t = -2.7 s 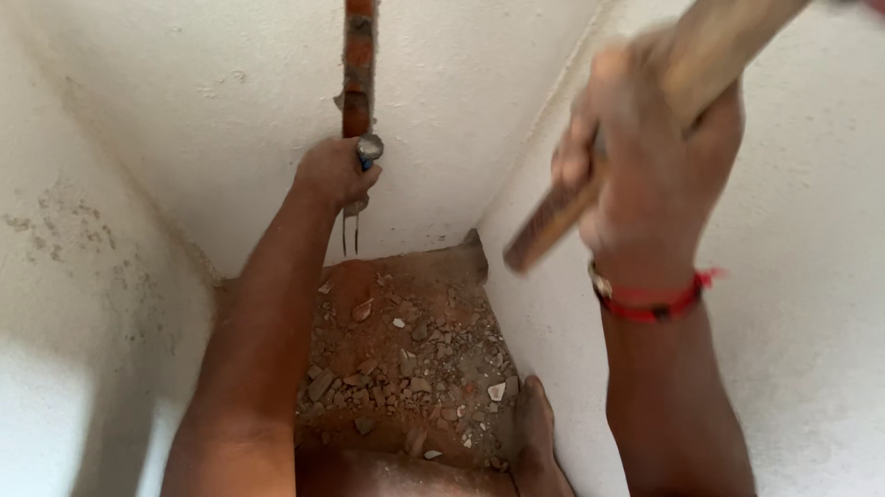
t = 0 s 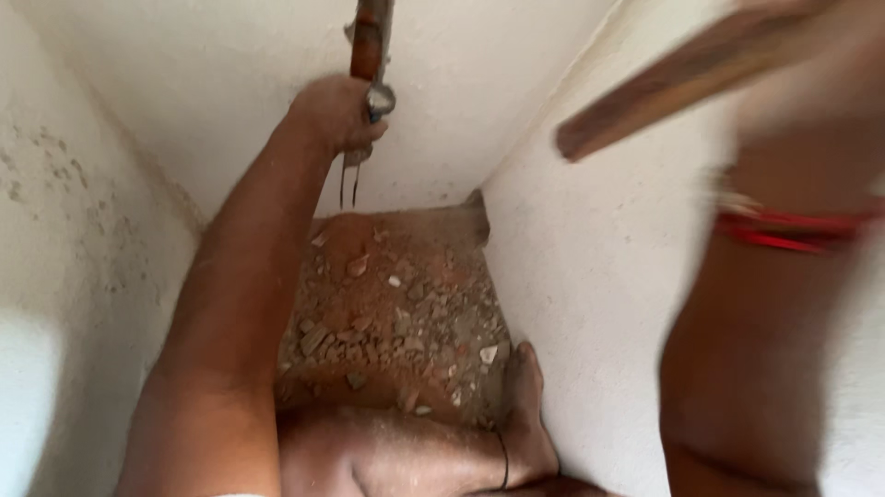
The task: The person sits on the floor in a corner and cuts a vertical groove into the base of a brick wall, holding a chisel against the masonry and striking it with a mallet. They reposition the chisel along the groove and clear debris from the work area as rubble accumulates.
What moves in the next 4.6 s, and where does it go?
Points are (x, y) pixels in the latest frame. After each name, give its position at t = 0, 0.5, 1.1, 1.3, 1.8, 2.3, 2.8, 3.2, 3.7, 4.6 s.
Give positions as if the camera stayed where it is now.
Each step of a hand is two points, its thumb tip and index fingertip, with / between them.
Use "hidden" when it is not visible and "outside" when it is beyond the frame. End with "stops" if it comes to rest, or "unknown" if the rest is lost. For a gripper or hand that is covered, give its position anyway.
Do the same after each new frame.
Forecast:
red-headed hammer with wooden handle: (719, 58) (779, 92) (552, 167) (854, 116) (675, 130) (460, 170) (775, 78) (573, 270) (573, 318) (471, 149)
blue steel chisel: (378, 109) (380, 115) (389, 117) (397, 114) (401, 118) (410, 119) (418, 121) (412, 120) (398, 132) (398, 132)
left hand: (381, 131)/(370, 121) (388, 134)/(377, 118) (397, 136)/(386, 121) (399, 133)/(390, 118) (403, 138)/(397, 122) (408, 143)/(402, 128) (420, 143)/(414, 123) (420, 150)/(402, 109) (563, 439)/(529, 389) (528, 265)/(518, 262)
right hand: outside (675, 143)/(685, 113) (542, 215)/(548, 204) (844, 66)/(837, 42) (622, 181)/(633, 183) (470, 199)/(478, 181) (665, 89)/(671, 67) (544, 290)/(553, 294) (554, 333)/(555, 333) (458, 175)/(472, 182)

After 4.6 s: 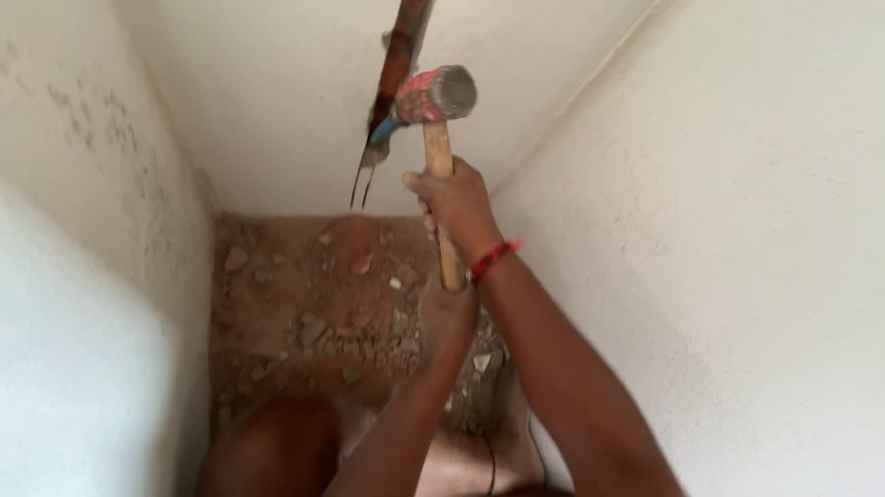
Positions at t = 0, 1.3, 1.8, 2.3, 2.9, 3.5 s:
red-headed hammer with wooden handle: (437, 145) (425, 177) (728, 196) (759, 116) (612, 108) (485, 142)
left hand: (484, 259)/(477, 256) (483, 275)/(471, 263) (577, 253)/(569, 231) (582, 273)/(574, 243) (546, 278)/(524, 263) (490, 289)/(477, 280)
right hand: (423, 167)/(437, 176) (405, 181)/(418, 195) (686, 132)/(651, 143) (679, 151)/(639, 162) (582, 164)/(565, 174) (476, 188)/(484, 201)

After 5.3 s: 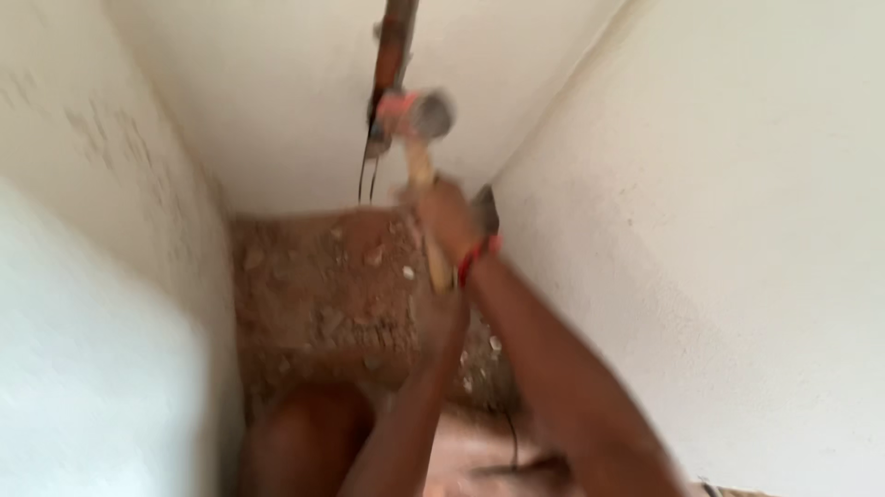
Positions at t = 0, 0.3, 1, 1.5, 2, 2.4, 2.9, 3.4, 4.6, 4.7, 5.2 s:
red-headed hammer with wooden handle: (420, 163) (653, 88) (657, 56) (424, 144) (545, 66) (708, 55) (414, 148) (463, 318) (410, 182) (446, 227) (401, 148)
left hand: (476, 249)/(467, 244) (577, 248)/(557, 231) (584, 235)/(560, 221) (469, 264)/(464, 270) (528, 209)/(510, 186) (607, 236)/(584, 219) (466, 272)/(451, 269) (464, 366)/(448, 302) (355, 331)/(348, 327) (360, 336)/(352, 333) (370, 348)/(365, 347)
right hand: (412, 163)/(421, 182) (600, 155)/(596, 168) (629, 135)/(618, 151) (409, 171)/(424, 190) (491, 121)/(491, 138) (681, 114)/(663, 115) (397, 184)/(411, 200) (452, 336)/(467, 321) (390, 191)/(394, 188) (414, 237)/(423, 224) (391, 166)/(394, 149)

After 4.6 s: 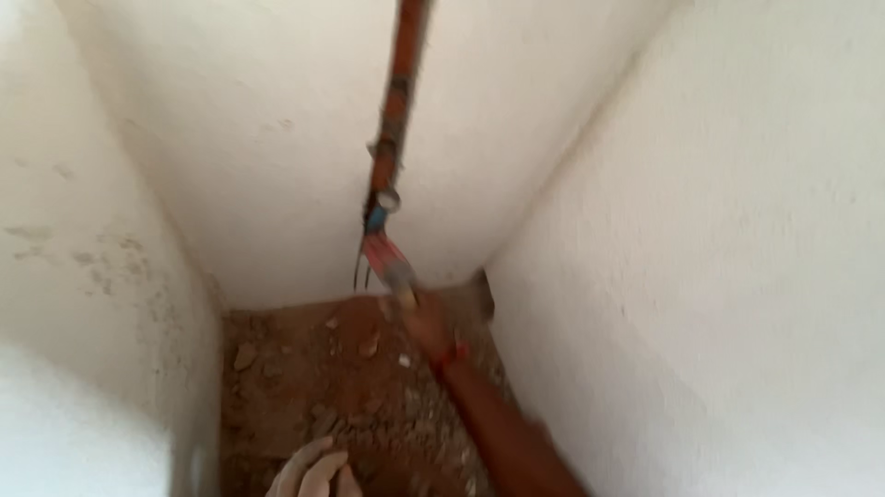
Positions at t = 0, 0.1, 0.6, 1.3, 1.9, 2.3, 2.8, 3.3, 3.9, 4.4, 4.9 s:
red-headed hammer with wooden handle: (400, 283) (437, 324) (389, 257) (390, 249) (442, 298) (537, 347) (490, 405) (501, 433) (494, 439) (485, 442) (481, 450)
blue steel chisel: (380, 214) (380, 214) (380, 214) (380, 214) (380, 214) (380, 214) (380, 214) (392, 212) (391, 241) (382, 245) (376, 249)
left hand: (345, 446)/(337, 441) (350, 452)/(341, 448) (360, 464)/(355, 462) (365, 466)/(359, 458) (371, 475)/(363, 465) (390, 478)/(381, 467) (388, 332)/(354, 304) (415, 205)/(395, 196) (407, 180)/(400, 208) (388, 183)/(385, 210) (379, 179)/(376, 206)
right hand: (381, 293)/(385, 288) (405, 336)/(415, 320) (380, 276)/(383, 257) (378, 263)/(389, 251) (422, 294)/(428, 297) (507, 348)/(511, 358) (466, 416)/(472, 426) (474, 432)/(474, 449) (471, 441)/(464, 442) (464, 449)/(457, 444) (459, 454)/(455, 450)

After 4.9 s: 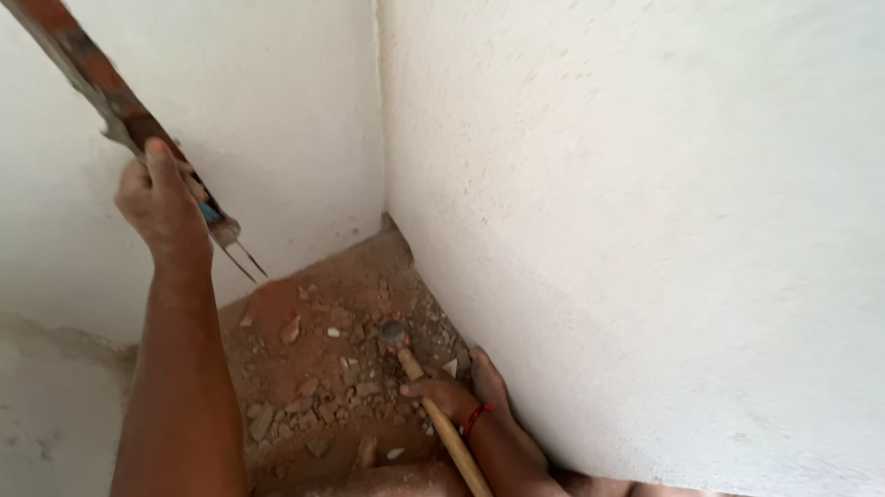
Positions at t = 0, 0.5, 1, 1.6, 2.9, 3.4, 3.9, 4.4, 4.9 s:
red-headed hammer with wooden handle: (412, 367) (410, 364) (410, 369) (404, 371) (361, 321) (294, 299) (384, 340) (349, 265) (164, 225)
blue steel chisel: (206, 210) (206, 207) (201, 204) (193, 206) (170, 197) stops
left hand: (152, 131)/(181, 164) (140, 124)/(180, 162) (147, 116)/(182, 161) (148, 120)/(170, 163) outside/(267, 476) (157, 470)/(143, 449) (194, 474)/(180, 434) (188, 442)/(168, 415) (195, 428)/(174, 423)
right hand: (383, 379)/(393, 375) (381, 379)/(391, 380) (381, 377)/(386, 370) (377, 382)/(384, 370) (312, 369)/(319, 368) (177, 307)/(185, 321) (294, 332)/(292, 361) (265, 291)/(272, 314) (79, 291)/(110, 302)

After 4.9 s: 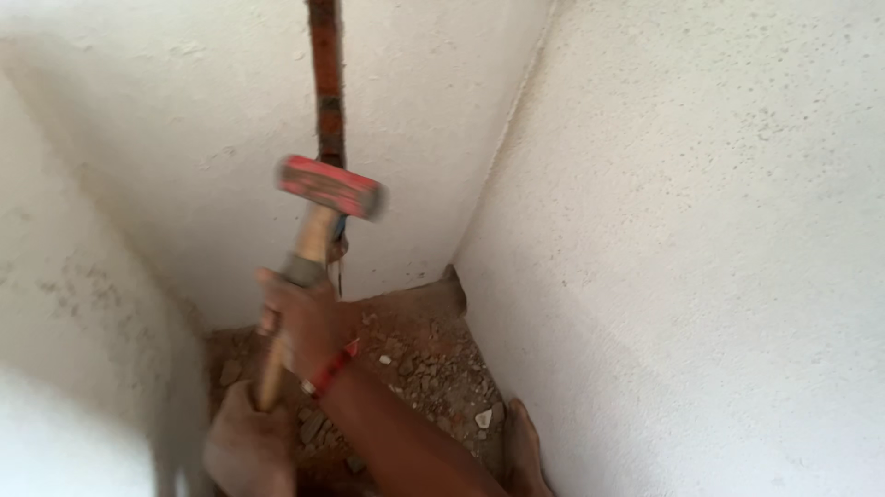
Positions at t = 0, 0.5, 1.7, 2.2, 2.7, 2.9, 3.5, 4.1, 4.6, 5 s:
red-headed hammer with wooden handle: (317, 237) (478, 349) (455, 368) (501, 397) (422, 236) (500, 353) (506, 321) (406, 333) (410, 222) (528, 397)
left hand: (274, 410)/(258, 402) (438, 451)/(404, 399) (354, 417)/(347, 415) (347, 421)/(341, 419) (349, 421)/(344, 420) (358, 425)/(351, 423) (357, 424)/(353, 423) (360, 435)/(356, 436) (358, 425)/(354, 420) (368, 433)/(365, 431)
right hand: (270, 270)/(284, 283) (426, 358)/(439, 353) (390, 312)/(404, 286) (437, 338)/(443, 327) (378, 256)/(391, 261) (437, 322)/(444, 319) (450, 315)/(457, 310) (437, 315)/(424, 299) (375, 241)/(391, 243) (461, 350)/(469, 335)

